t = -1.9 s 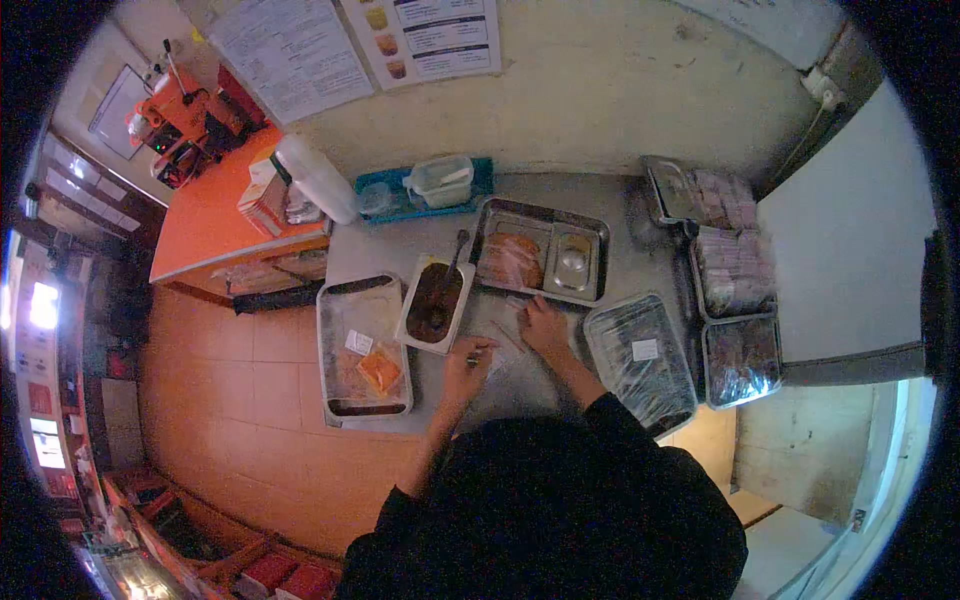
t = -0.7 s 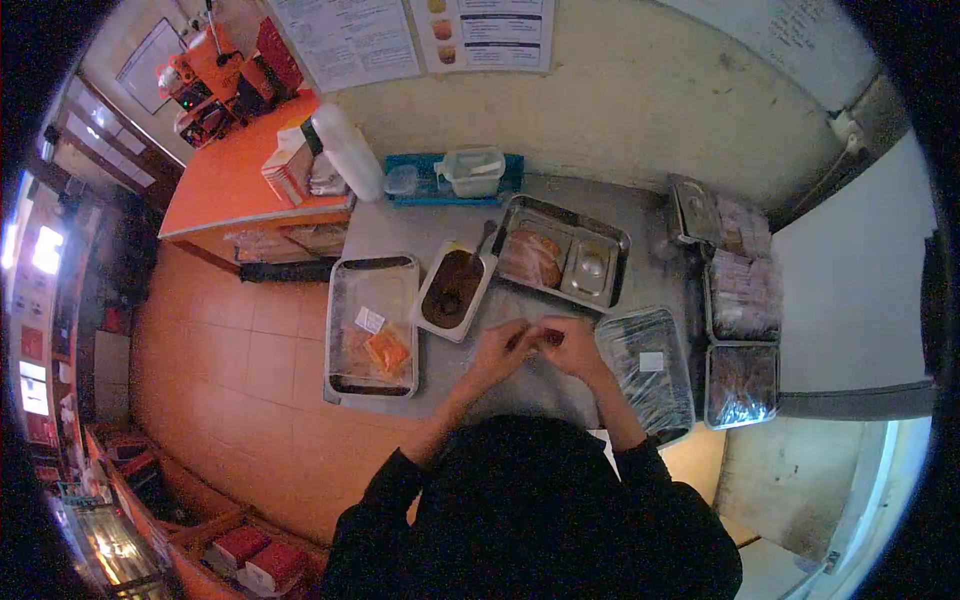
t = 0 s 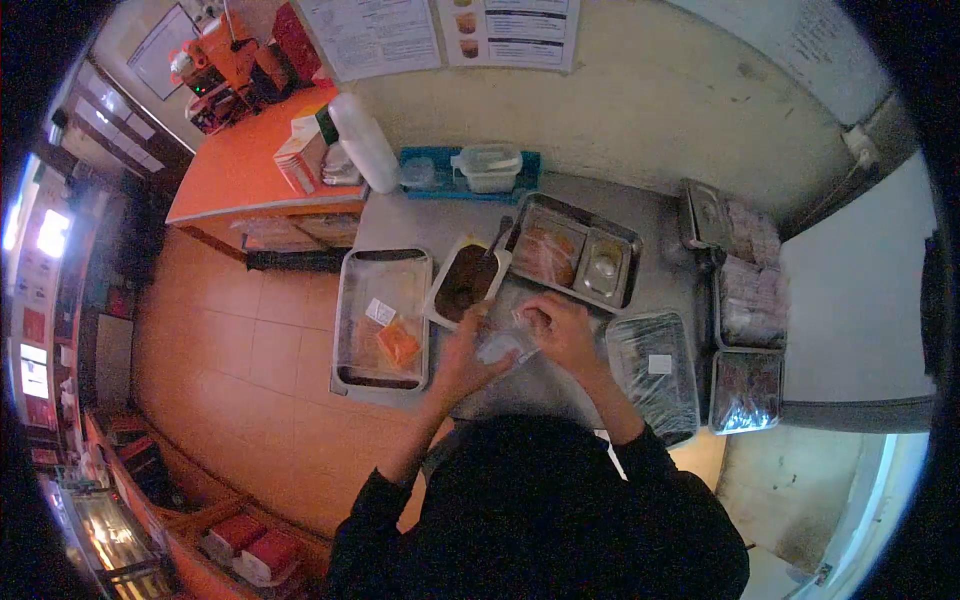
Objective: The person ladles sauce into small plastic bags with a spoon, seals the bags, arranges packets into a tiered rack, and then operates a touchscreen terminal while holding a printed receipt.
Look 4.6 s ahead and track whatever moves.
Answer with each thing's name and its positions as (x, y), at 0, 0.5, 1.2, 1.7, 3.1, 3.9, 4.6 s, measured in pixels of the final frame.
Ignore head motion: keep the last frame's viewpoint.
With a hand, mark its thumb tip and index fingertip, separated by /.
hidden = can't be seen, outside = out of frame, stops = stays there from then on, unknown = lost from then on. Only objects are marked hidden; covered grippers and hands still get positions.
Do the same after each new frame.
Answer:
black sauce ladle: (486, 258) (486, 258) (484, 295) (497, 325) (514, 298) (515, 265) (512, 216)
small clear plastic bag: (506, 328) (476, 327) (431, 271) (448, 298) (430, 277) (395, 289) (438, 267)
small steel sauce pan: (468, 283) (468, 283) (472, 286) (483, 301) (464, 287) stops
left hand: (515, 358)/(497, 302) (486, 338)/(479, 307) (445, 267)/(429, 245) (457, 294)/(442, 274) (441, 271)/(430, 253) (418, 285)/(392, 265) (463, 262)/(427, 227)
right hand: (529, 318)/(525, 308) (491, 315)/(495, 305) (488, 308)/(481, 292) (506, 350)/(494, 324) (556, 293)/(538, 299) (560, 251)/(543, 256) (575, 198)/(549, 207)

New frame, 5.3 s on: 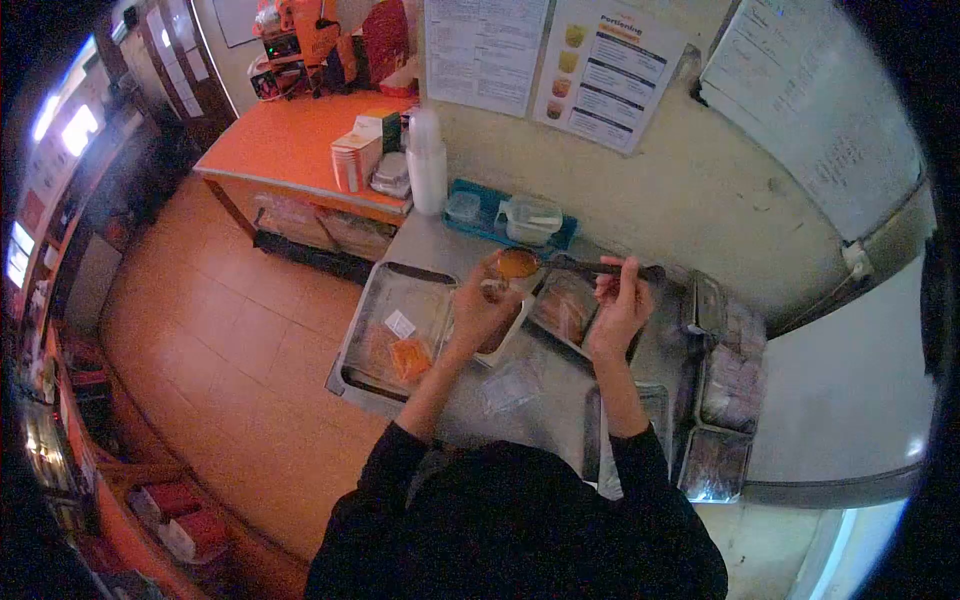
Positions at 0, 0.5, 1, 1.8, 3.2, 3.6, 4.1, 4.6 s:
black sauce ladle: (574, 265) (578, 264) (570, 274) (544, 302) (512, 293) stops
small clear plastic bag: (495, 291) (497, 290) (494, 292) (462, 290) (490, 295) (504, 294) (502, 302) (564, 303)
left hand: (520, 295)/(499, 253) (521, 294)/(499, 255) (518, 295)/(498, 254) (477, 298)/(478, 264) (495, 284)/(491, 282) (496, 275)/(494, 274) (502, 276)/(498, 272) (569, 294)/(566, 287)
right hand: (633, 260)/(607, 266) (631, 259)/(601, 266) (619, 267)/(592, 270) (590, 289)/(567, 296) (508, 287)/(517, 280) (532, 277)/(538, 274) (518, 306)/(522, 297) (558, 387)/(562, 388)

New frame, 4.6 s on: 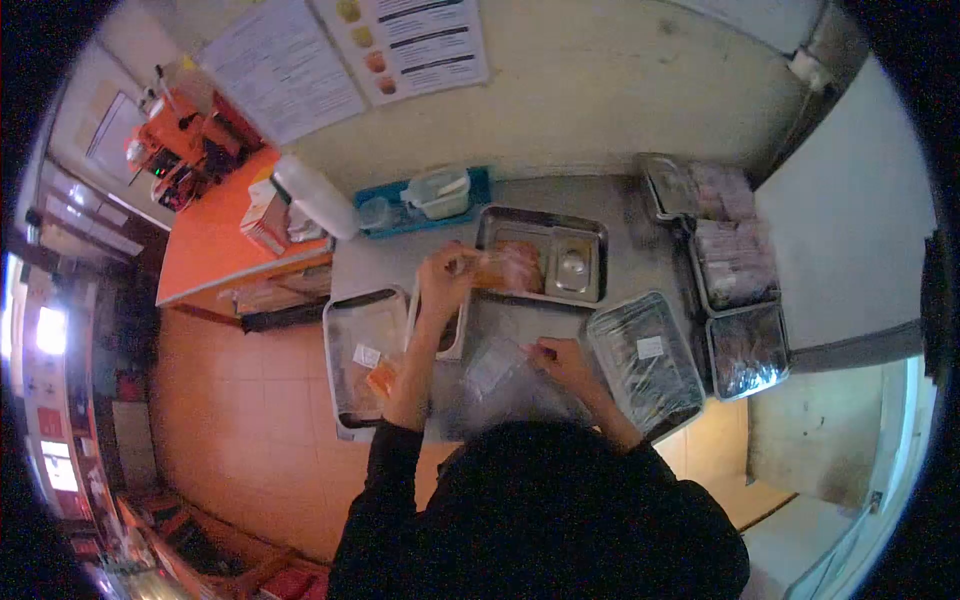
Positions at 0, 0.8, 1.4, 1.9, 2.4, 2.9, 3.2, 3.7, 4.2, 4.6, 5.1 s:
black sauce ladle: (448, 278) (448, 278) (448, 278) (448, 278) (448, 278) (448, 278) (448, 278) (448, 278) (452, 311) (460, 347) (463, 375)
small clear plastic bag: (486, 271) (515, 256) stops
small clear plastic bag: (498, 361) (498, 361) (493, 320) (493, 350) (502, 355) (483, 349) (456, 357) (430, 364) (401, 305) (408, 323) (409, 335)
small steel sauce pan: (441, 315) (441, 315) (441, 315) (441, 315) (441, 315) (441, 315) (441, 315) (441, 315) (438, 311) (447, 323) (447, 333)
left hand: (484, 261)/(479, 256) (511, 259)/(507, 247) (476, 336)/(469, 326) (473, 342)/(478, 335) (498, 354)/(498, 353) (490, 367)/(469, 324) (455, 367)/(424, 325) (432, 370)/(411, 346) (403, 294)/(384, 279) (414, 313)/(401, 299) (413, 328)/(397, 316)
right hand: (529, 352)/(536, 350) (541, 336)/(545, 329) (507, 333)/(506, 327) (504, 357)/(505, 353) (506, 362)/(504, 354) (491, 339)/(491, 330) (465, 341)/(464, 332) (432, 341)/(435, 330) (440, 310)/(451, 313) (468, 361)/(453, 347) (470, 388)/(452, 379)

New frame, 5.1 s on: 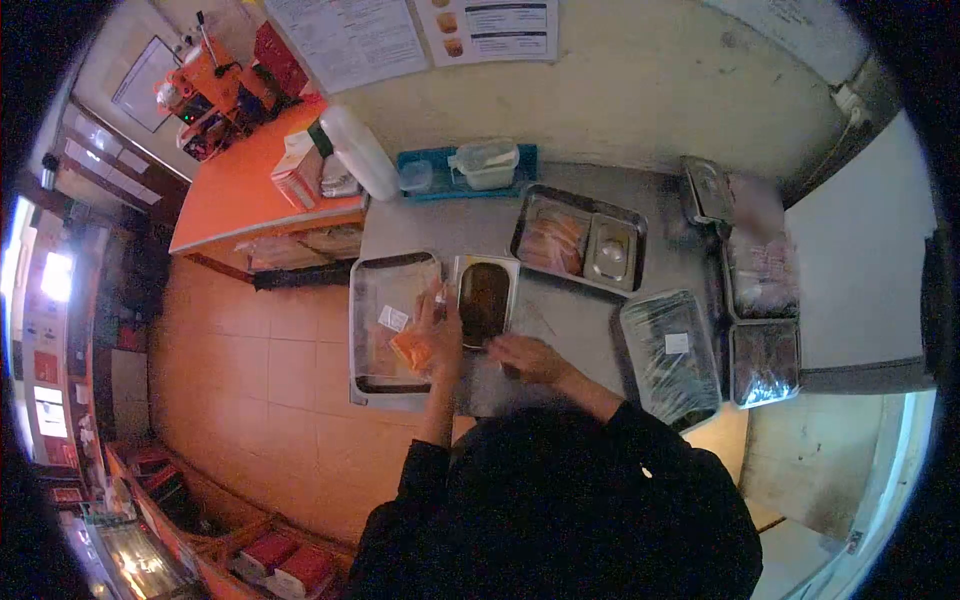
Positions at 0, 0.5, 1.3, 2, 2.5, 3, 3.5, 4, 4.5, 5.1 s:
black sauce ladle: (494, 348) (504, 314) (503, 333) (510, 328) (527, 327) (543, 291) (541, 286) (506, 258) (493, 267) (494, 275)
right hand: (501, 361)/(485, 350) (516, 331)/(497, 309) (514, 353)/(497, 338) (496, 340)/(495, 329) (540, 321)/(527, 323) (566, 290)/(554, 292) (565, 279)/(549, 286) (534, 245)/(514, 251) (507, 268)/(494, 267) (507, 278)/(498, 273)

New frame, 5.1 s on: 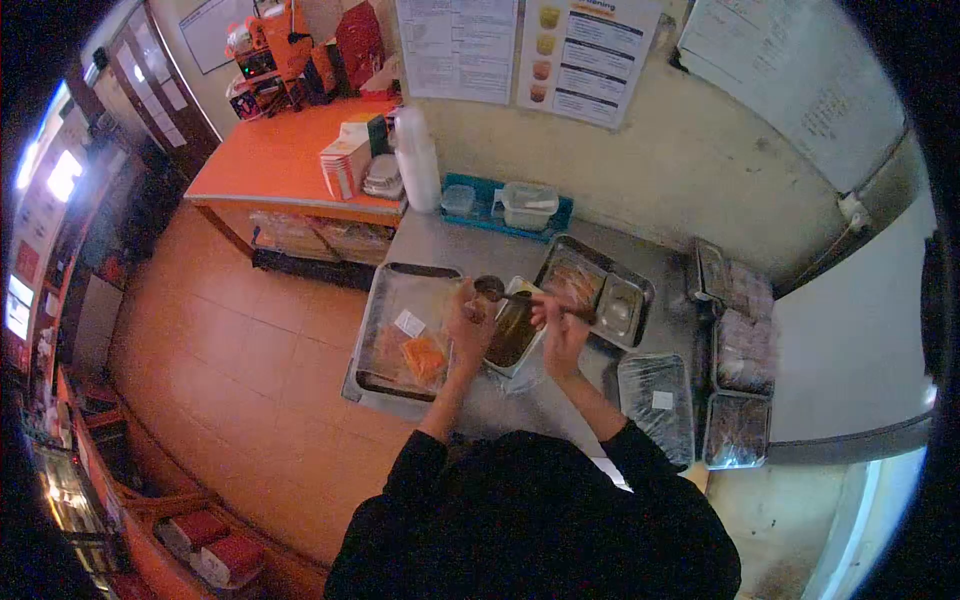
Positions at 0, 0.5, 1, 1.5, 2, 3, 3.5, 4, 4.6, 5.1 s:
black sauce ladle: (531, 300) (545, 331) (528, 348) (536, 348) (508, 359) (570, 308) (533, 300) (510, 326) (558, 325) (532, 342)
right hand: (548, 304)/(537, 299) (567, 326)/(556, 329) (530, 352)/(524, 348) (534, 354)/(533, 348) (501, 361)/(502, 354) (602, 308)/(583, 309) (545, 303)/(538, 296) (506, 346)/(509, 324) (581, 322)/(565, 324) (533, 347)/(531, 343)

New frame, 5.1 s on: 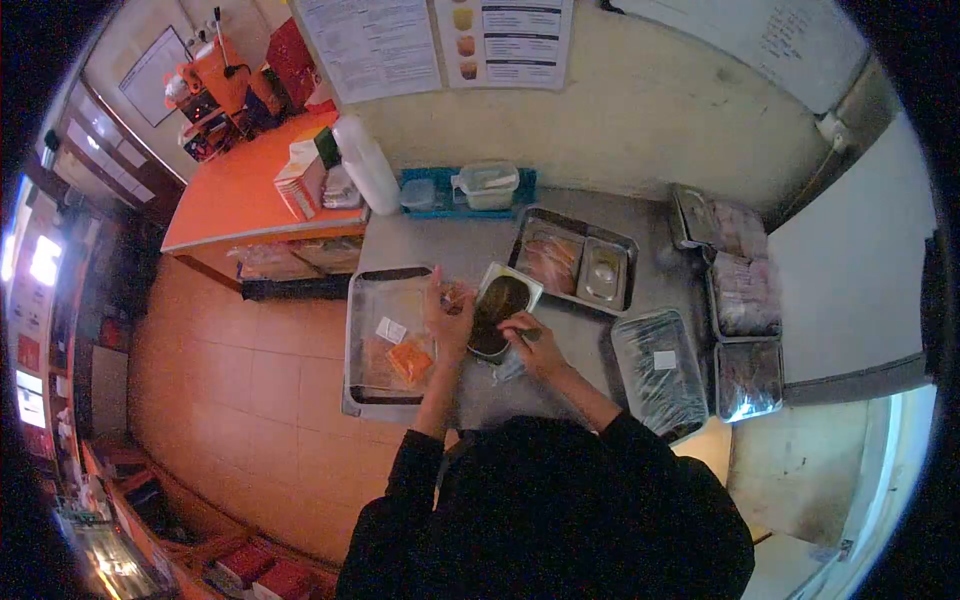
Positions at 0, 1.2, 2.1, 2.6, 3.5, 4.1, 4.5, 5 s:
black sauce ladle: (510, 328) (497, 343) (535, 293) (499, 240) (531, 234) (503, 264) hidden hidden
small clear plastic bag: (453, 297) (457, 302) (433, 282) (432, 269) (451, 270) (448, 278) (469, 279) (482, 301)
small steel sauce pan: (501, 312) (505, 310) (481, 297) stops
left hand: (469, 295)/(442, 270) (474, 295)/(446, 273) (439, 275)/(418, 258) (449, 263)/(413, 235) (475, 265)/(430, 226) (473, 277)/(451, 257) (489, 278)/(470, 267) (476, 289)/(472, 286)
right hand: (511, 334)/(509, 330) (488, 349)/(488, 345) (563, 285)/(547, 291) (532, 232)/(502, 237) (571, 224)/(546, 229) (498, 270)/(508, 246) (495, 270)/(493, 256) (494, 285)/(499, 276)

